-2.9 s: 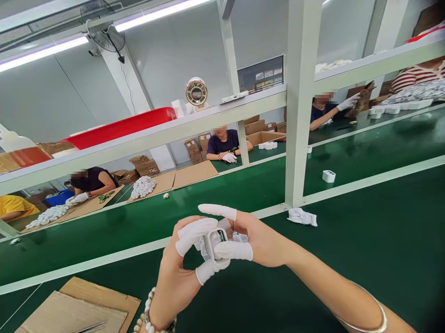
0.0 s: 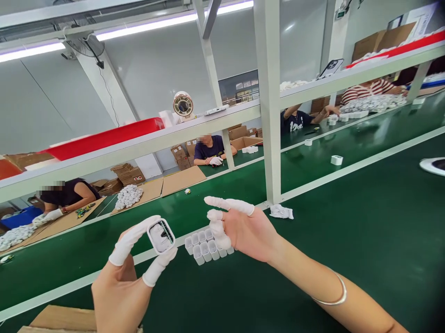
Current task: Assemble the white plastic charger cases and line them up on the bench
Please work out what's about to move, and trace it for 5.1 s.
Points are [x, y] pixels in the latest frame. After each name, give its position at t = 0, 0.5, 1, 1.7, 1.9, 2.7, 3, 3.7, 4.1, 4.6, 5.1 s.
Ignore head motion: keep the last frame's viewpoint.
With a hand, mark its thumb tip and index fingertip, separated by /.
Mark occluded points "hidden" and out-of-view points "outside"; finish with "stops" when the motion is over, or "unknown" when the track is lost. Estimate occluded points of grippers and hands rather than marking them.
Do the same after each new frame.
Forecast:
white plastic charger case with circuit board: [161, 237] [168, 239] [172, 239] [191, 249] [194, 250] [203, 251] [205, 250] [195, 250] [196, 258] [197, 255] [199, 251]
left hand: [167, 246]/[149, 222] [176, 248]/[160, 223] [177, 252]/[163, 224] [188, 259]/[185, 235] [187, 258]/[186, 234] [184, 258]/[195, 253] [185, 259]/[196, 251] [188, 257]/[189, 235] [197, 265]/[201, 241] [198, 264]/[199, 237] [202, 269]/[201, 234]
right hand: [224, 201]/[208, 199] [226, 203]/[209, 204] [229, 215]/[207, 207] [206, 274]/[201, 259] [206, 273]/[203, 256] [205, 261]/[202, 253] [207, 264]/[203, 253] [206, 282]/[203, 255] [204, 269]/[204, 248] [206, 262]/[204, 248] [207, 252]/[207, 240]

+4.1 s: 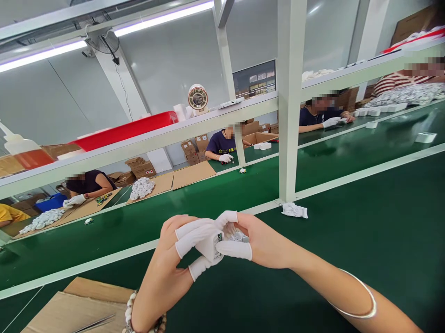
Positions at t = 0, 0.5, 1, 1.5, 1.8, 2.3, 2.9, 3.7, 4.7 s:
white plastic charger case with circuit board: [210, 245] [211, 243] [212, 239] [211, 250] [213, 254] [216, 264] [212, 256] [213, 250] [214, 250]
left hand: [211, 252]/[215, 230] [211, 251]/[213, 226] [215, 256]/[214, 224] [206, 245]/[213, 234] [206, 252]/[215, 234] [211, 266]/[221, 246] [207, 247]/[216, 239] [209, 241]/[213, 237] [211, 240]/[217, 234]
right hand: [217, 256]/[217, 237] [219, 250]/[217, 237] [220, 241]/[220, 230] [224, 241]/[219, 237] [223, 245]/[221, 240] [225, 262]/[224, 247] [227, 254]/[220, 244] [221, 246]/[214, 240] [223, 244]/[213, 237]

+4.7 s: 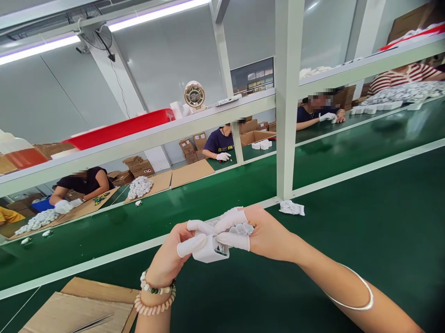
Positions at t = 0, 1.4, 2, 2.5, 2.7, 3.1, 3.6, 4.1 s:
right hand: [220, 242]/[210, 235] [220, 251]/[213, 253] [220, 240]/[222, 246] [222, 236]/[221, 244] [222, 243]/[214, 246] [223, 240]/[222, 249] [225, 241]/[211, 242] [221, 239]/[215, 243]

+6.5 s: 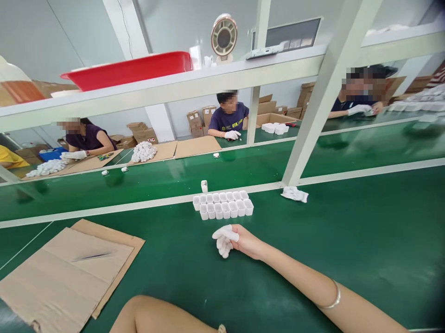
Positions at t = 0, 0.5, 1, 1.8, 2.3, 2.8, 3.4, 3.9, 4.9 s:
right hand: [220, 231]/[213, 239] [221, 228]/[215, 242] [223, 226]/[221, 236] [235, 234]/[238, 246] [238, 233]/[241, 243] [240, 236]/[242, 242] [245, 237]/[242, 240] [239, 229]/[239, 234] [244, 235]/[234, 232]

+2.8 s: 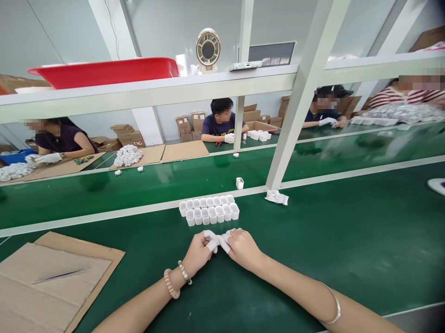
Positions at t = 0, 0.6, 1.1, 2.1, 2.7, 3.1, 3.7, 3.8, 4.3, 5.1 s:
right hand: [226, 240]/[229, 247] [231, 242]/[228, 245] [226, 234]/[226, 239] [230, 240]/[220, 237] [228, 233]/[223, 229] [288, 199]/[291, 198] [283, 199]/[285, 201] [282, 199]/[285, 201] [283, 200]/[285, 204] [285, 202]/[287, 198]

